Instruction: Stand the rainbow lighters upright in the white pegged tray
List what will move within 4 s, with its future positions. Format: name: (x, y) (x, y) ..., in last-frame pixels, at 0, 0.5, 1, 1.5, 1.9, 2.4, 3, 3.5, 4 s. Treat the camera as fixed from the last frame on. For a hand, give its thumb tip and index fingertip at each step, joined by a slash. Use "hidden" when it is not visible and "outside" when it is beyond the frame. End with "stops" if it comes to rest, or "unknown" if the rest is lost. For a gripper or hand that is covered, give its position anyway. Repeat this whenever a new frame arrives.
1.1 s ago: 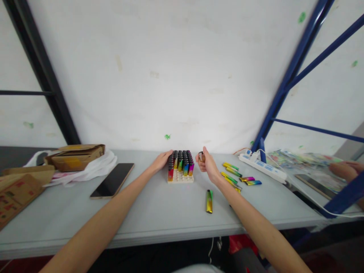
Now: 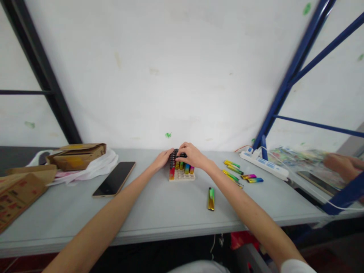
yellow-green lighter: (211, 199) (211, 199) (211, 199) (212, 185) (208, 177) (200, 151) (200, 159) (199, 159) (194, 159)
right hand: (177, 160)/(178, 157) (199, 155)/(197, 155) (234, 197)/(232, 185) (211, 190)/(211, 178) (208, 178)/(209, 172) (196, 148)/(194, 152) (194, 157)/(198, 165) (194, 156)/(199, 165) (192, 151)/(188, 155)

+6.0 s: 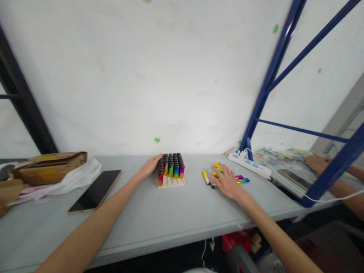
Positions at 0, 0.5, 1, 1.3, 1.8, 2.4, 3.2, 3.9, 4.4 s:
blue rainbow lighter: (243, 180) (243, 180) (243, 180) (243, 180) (227, 183) (222, 165) (192, 165) (188, 165) (177, 170)
magenta-gold lighter: (238, 177) (232, 179) (226, 180) (220, 176) stops
yellow-green lighter: (218, 166) (213, 167) (209, 169) stops
right hand: (213, 176)/(213, 166) (209, 169)/(208, 165) (234, 175)/(231, 170) (226, 169)/(220, 163) (225, 183)/(227, 179) (221, 165)/(219, 164) (187, 164)/(191, 173) (186, 163)/(184, 167) (179, 174)/(178, 170)

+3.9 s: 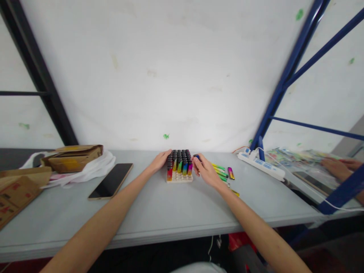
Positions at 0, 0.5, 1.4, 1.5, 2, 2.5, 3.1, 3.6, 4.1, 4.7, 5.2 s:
blue rainbow lighter: (197, 162) (185, 167) (185, 169) (185, 169) (185, 169) (185, 169) hidden hidden hidden hidden hidden
yellow-green lighter: (219, 175) (219, 175) (219, 175) (219, 175) (219, 172) (215, 154) (196, 165) (199, 162) (198, 165) (192, 168) (181, 165)
right hand: (194, 159)/(192, 163) (187, 170)/(186, 166) (225, 151)/(223, 156) (230, 153)/(229, 159) (221, 174)/(222, 173) (220, 154)/(218, 159) (197, 154)/(195, 160) (192, 160)/(193, 166) (192, 162)/(196, 170) (191, 165)/(194, 170) (179, 162)/(181, 159)

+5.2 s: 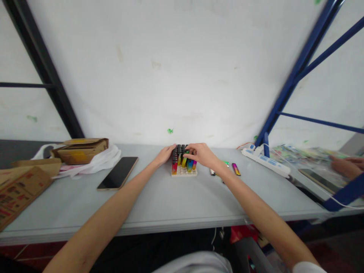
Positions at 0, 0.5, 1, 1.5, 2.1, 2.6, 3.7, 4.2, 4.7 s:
magenta-gold lighter: (236, 169) (236, 169) (236, 169) (236, 169) (233, 156) (205, 152) (204, 159) (192, 161) (182, 160)
right hand: (184, 156)/(185, 153) (184, 160)/(185, 155) (183, 163)/(183, 159) (225, 150)/(223, 149) (230, 155)/(228, 156) (198, 150)/(202, 159) (197, 158)/(202, 165) (190, 158)/(190, 160) (183, 154)/(182, 154)

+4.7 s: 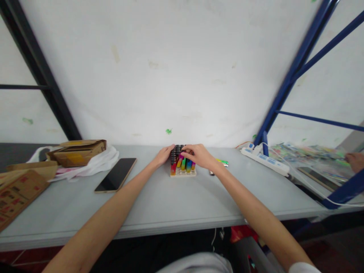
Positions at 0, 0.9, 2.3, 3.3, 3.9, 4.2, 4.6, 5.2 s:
magenta-gold lighter: (180, 161) (196, 164) (194, 165) (194, 165) hidden hidden hidden hidden
yellow-green lighter: (211, 169) (211, 169) (205, 155) (199, 155) (199, 157) (197, 158) (179, 158) (178, 160)
right hand: (182, 154)/(181, 154) (199, 163)/(195, 163) (205, 156)/(204, 155) (197, 149)/(199, 159) (194, 156)/(200, 164) (195, 150)/(193, 156) (180, 154)/(178, 153) (177, 159)/(176, 155)

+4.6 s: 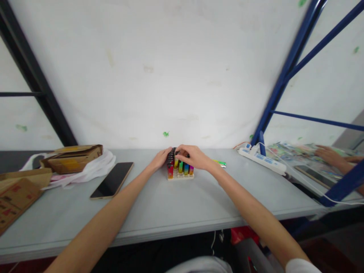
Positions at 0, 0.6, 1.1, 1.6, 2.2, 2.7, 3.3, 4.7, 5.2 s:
yellow-green lighter: (221, 162) (221, 162) (219, 161) (217, 161) (213, 147) (195, 158) (190, 166) (182, 167) (181, 168)
yellow-green lighter: (222, 165) (222, 165) (222, 165) (214, 162) (212, 166) stops
right hand: (177, 157)/(175, 156) (175, 162)/(174, 158) (210, 160)/(210, 159) (218, 164)/(218, 163) (216, 148)/(215, 150) (195, 147)/(191, 154) (188, 159)/(192, 170) (181, 169)/(178, 160) (213, 164)/(213, 162)

